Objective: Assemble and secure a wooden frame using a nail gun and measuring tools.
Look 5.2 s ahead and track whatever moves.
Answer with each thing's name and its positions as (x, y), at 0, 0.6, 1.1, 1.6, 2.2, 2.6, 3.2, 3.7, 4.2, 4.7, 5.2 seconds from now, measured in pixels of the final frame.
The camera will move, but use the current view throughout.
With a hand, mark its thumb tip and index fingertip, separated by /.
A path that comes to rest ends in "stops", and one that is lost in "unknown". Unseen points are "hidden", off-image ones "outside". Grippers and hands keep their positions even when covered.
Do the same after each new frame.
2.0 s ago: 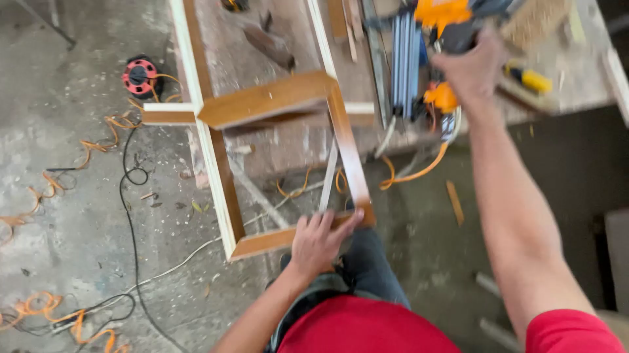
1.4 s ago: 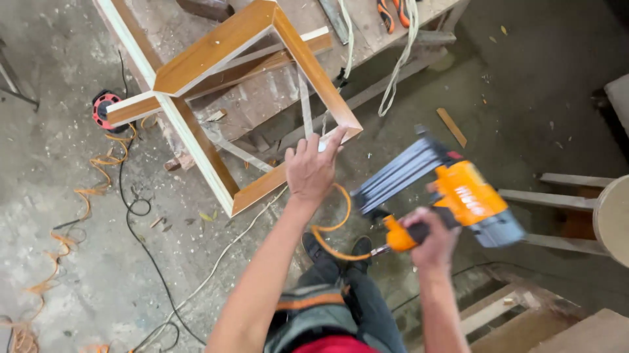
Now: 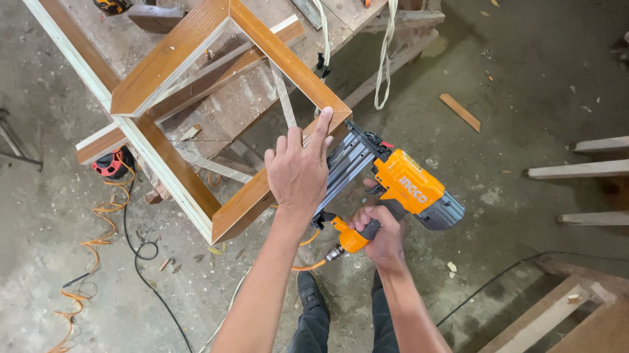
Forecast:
orange and grey pneumatic nail gun: (395, 188) (393, 189) (405, 195) (516, 298) (415, 306) (353, 318) (349, 270) (342, 237) (339, 233) (335, 236) (333, 238)
left hand: (329, 139)/(327, 109) (329, 140)/(328, 110) (329, 141)/(329, 108) (333, 152)/(296, 112) (233, 237)/(229, 215) (228, 228)/(216, 211) (255, 192)/(258, 181) (263, 195)/(260, 187) stops
right hand: (371, 211)/(367, 182) (368, 209)/(365, 182) (385, 211)/(381, 190) (483, 317)/(481, 280) (384, 326)/(393, 292) (324, 333)/(333, 317) (333, 289)/(333, 259) (328, 256)/(323, 231) (326, 252)/(319, 230) (319, 254)/(313, 233) (319, 254)/(312, 235)

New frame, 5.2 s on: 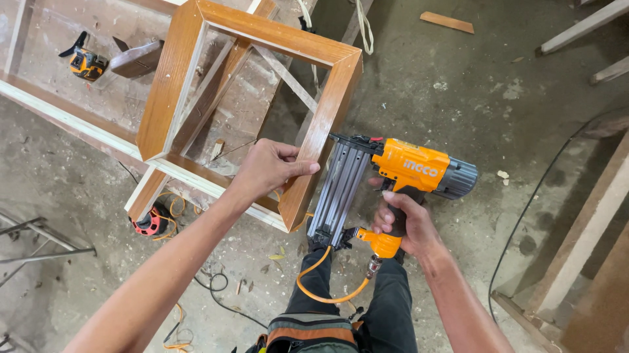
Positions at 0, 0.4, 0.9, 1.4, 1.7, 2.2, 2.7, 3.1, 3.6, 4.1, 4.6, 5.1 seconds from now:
orange and grey pneumatic nail gun: (395, 176) (396, 174) (397, 237) (377, 243) (373, 242) (371, 243) (374, 241) (373, 243) (373, 241) (371, 241) (372, 240) (414, 257)
left hand: (316, 168)/(310, 160) (316, 165)/(309, 159) (306, 197)/(298, 181) (322, 180)/(291, 156) (314, 178)/(292, 160) (317, 178)/(294, 161) (317, 189)/(282, 188) (305, 181)/(293, 181) (306, 179)/(298, 170) (304, 180)/(295, 169) (306, 179)/(296, 169) (303, 201)/(282, 174)
right hand: (389, 196)/(373, 184) (391, 191)/(376, 183) (393, 257)/(377, 240) (369, 265)/(357, 246) (365, 264)/(354, 245) (359, 263)/(350, 247) (364, 261)/(353, 245) (363, 261)/(353, 245) (361, 261)/(352, 243) (359, 259)/(349, 242) (360, 257)/(353, 245) (400, 269)/(391, 252)

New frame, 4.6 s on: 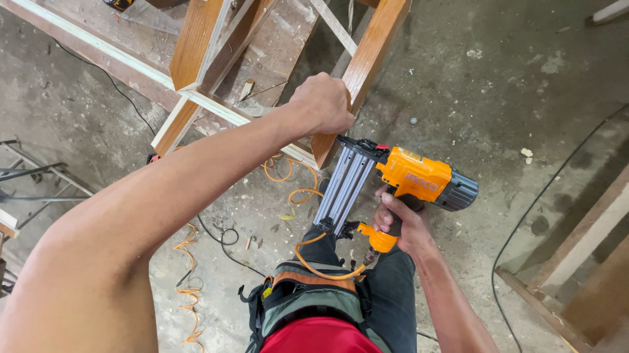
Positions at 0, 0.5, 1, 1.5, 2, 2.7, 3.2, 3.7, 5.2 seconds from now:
orange and grey pneumatic nail gun: (399, 184) (441, 202) (449, 227) (432, 224) (415, 220) (393, 210) (390, 211) (399, 221) (322, 203)
left hand: (341, 116)/(330, 106) (338, 134)/(316, 109) (318, 169)/(294, 140) (317, 163)/(297, 150) (318, 163)/(302, 149) (326, 177)/(304, 148) (326, 175)/(307, 154) (331, 153)/(333, 143) (341, 145)/(337, 133)
right hand: (387, 199)/(379, 190) (426, 213)/(417, 198) (432, 233)/(429, 213) (414, 234)/(410, 215) (402, 235)/(392, 214) (382, 226)/(372, 209) (379, 226)/(369, 210) (387, 236)/(378, 217) (300, 226)/(318, 230)

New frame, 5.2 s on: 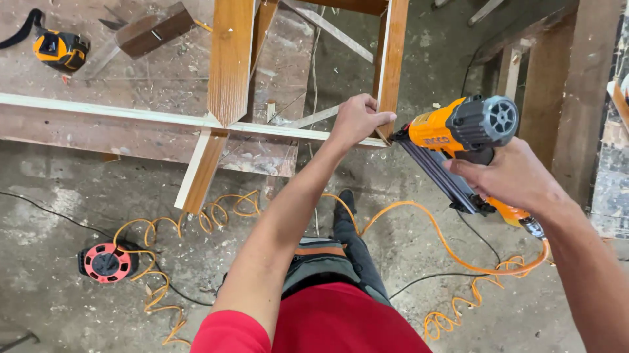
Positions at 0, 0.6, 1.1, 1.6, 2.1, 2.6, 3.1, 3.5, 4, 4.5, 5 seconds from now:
orange and grey pneumatic nail gun: (458, 142) (453, 140) (449, 139) (451, 138) (447, 137) (463, 148) (480, 220) (490, 214) (515, 117) outside outside
left hand: (392, 117)/(375, 112) (392, 117)/(375, 113) (392, 118)/(373, 114) (393, 117)/(373, 115) (392, 116)/(372, 114) (391, 116)/(372, 114) (390, 135)/(371, 109) (402, 133)/(376, 101) (398, 128)/(379, 111) (405, 111)/(379, 111) (404, 99)/(381, 94)
right hand: (448, 168)/(457, 167) (447, 163)/(443, 144) (445, 162)/(440, 139) (443, 163)/(438, 140) (440, 162)/(433, 138) (450, 175)/(451, 150) (463, 237)/(472, 219) (483, 231)/(489, 215) (500, 137)/(507, 120) outside outside

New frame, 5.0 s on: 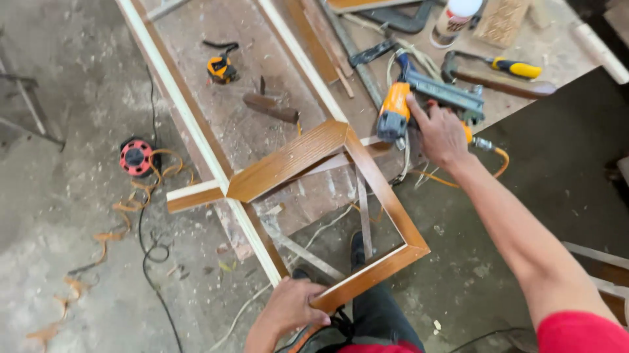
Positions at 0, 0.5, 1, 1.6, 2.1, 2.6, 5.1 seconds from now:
orange and grey pneumatic nail gun: (418, 106) (395, 74) stops
right hand: (422, 131)/(410, 99) (394, 87)/(381, 62) (370, 249)/(367, 235) (359, 299)/(352, 266) (326, 348)/(333, 320) outside unknown

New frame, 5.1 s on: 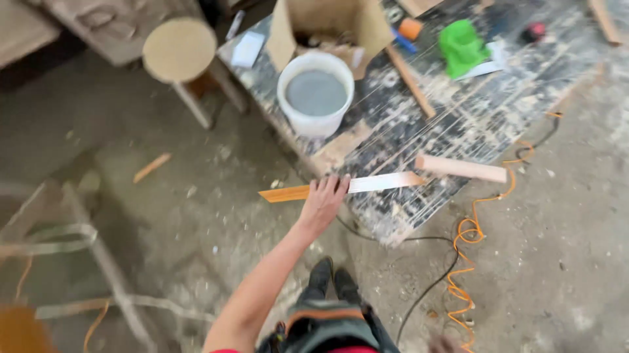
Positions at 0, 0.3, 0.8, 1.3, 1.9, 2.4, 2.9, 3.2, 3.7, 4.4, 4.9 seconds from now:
mitred wood-grain trim strip: (342, 186) (263, 288) outside outside outside outside outside outside outside outside outside
left hand: (337, 198)/(345, 177) (263, 304)/(260, 274) outside outside outside outside outside outside outside outside outside

